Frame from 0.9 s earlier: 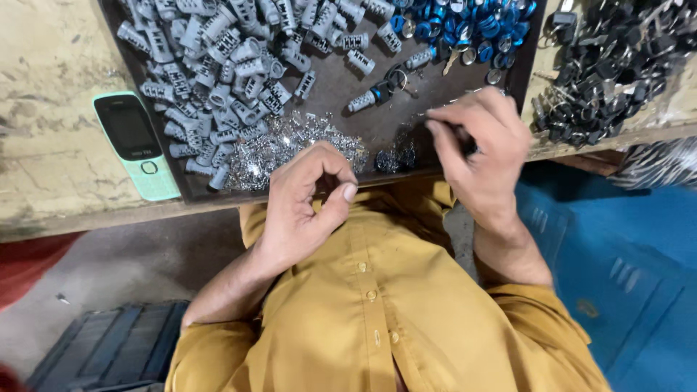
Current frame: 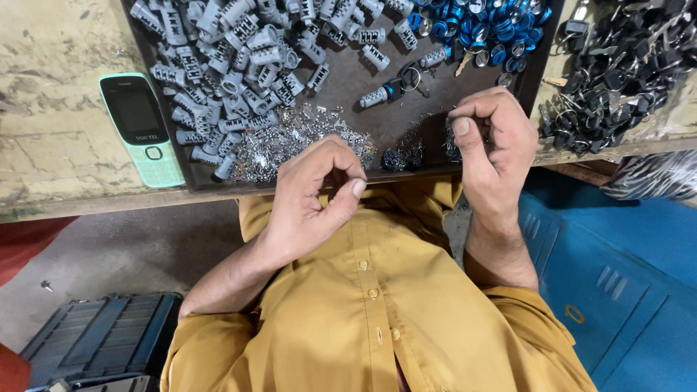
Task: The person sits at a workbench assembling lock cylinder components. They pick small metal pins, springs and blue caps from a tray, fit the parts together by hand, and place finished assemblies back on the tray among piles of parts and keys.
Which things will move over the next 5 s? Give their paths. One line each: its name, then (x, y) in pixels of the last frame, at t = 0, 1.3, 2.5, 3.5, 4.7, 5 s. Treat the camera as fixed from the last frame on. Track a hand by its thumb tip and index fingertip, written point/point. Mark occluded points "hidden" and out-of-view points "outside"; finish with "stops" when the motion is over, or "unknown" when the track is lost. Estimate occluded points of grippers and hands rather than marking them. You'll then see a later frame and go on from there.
left hand: (359, 184)/(350, 179) (360, 184)/(351, 178) (362, 185)/(354, 181) (364, 185)/(355, 181) (394, 176)/(389, 177) (394, 174)/(389, 176)
right hand: (456, 117)/(459, 123) (435, 120)/(441, 117) (452, 135)/(453, 128) (460, 131)/(464, 129) (414, 174)/(415, 172) (414, 174)/(417, 170)

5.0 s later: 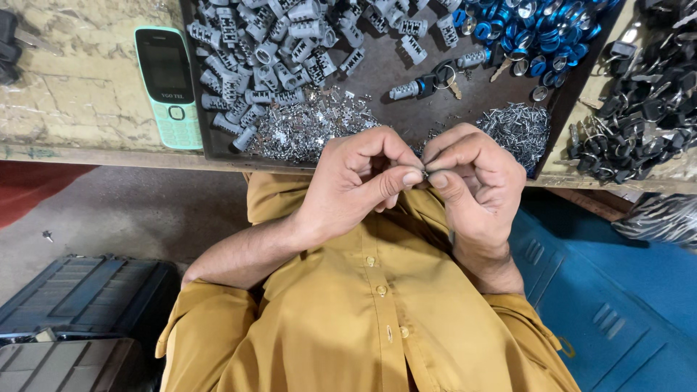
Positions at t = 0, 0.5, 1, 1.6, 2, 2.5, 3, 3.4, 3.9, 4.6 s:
small dark metal lock part: (425, 175) (424, 170) (408, 166) (398, 173) (403, 172) (410, 177) (427, 176) (424, 171) (428, 170) (429, 178)
tiny bent metal pin: hidden hidden hidden hidden (521, 155) (525, 155) (430, 177) (427, 172) (430, 172) (431, 179)
left hand: (414, 172)/(408, 174) (414, 169)/(411, 167) (400, 165)/(401, 164) (391, 173)/(386, 170) (397, 172)/(390, 168) (405, 180)/(395, 175) (419, 172)/(415, 171) (416, 169)/(413, 167) (420, 172)/(415, 170) (419, 176)/(417, 175)
right hand: (435, 176)/(437, 172) (457, 164)/(453, 167) (537, 241)/(555, 223) (514, 151)/(497, 130) (525, 162)/(528, 156) (532, 161)/(538, 154) (424, 180)/(446, 177) (419, 175)/(441, 173) (420, 174)/(440, 172) (426, 180)/(447, 176)

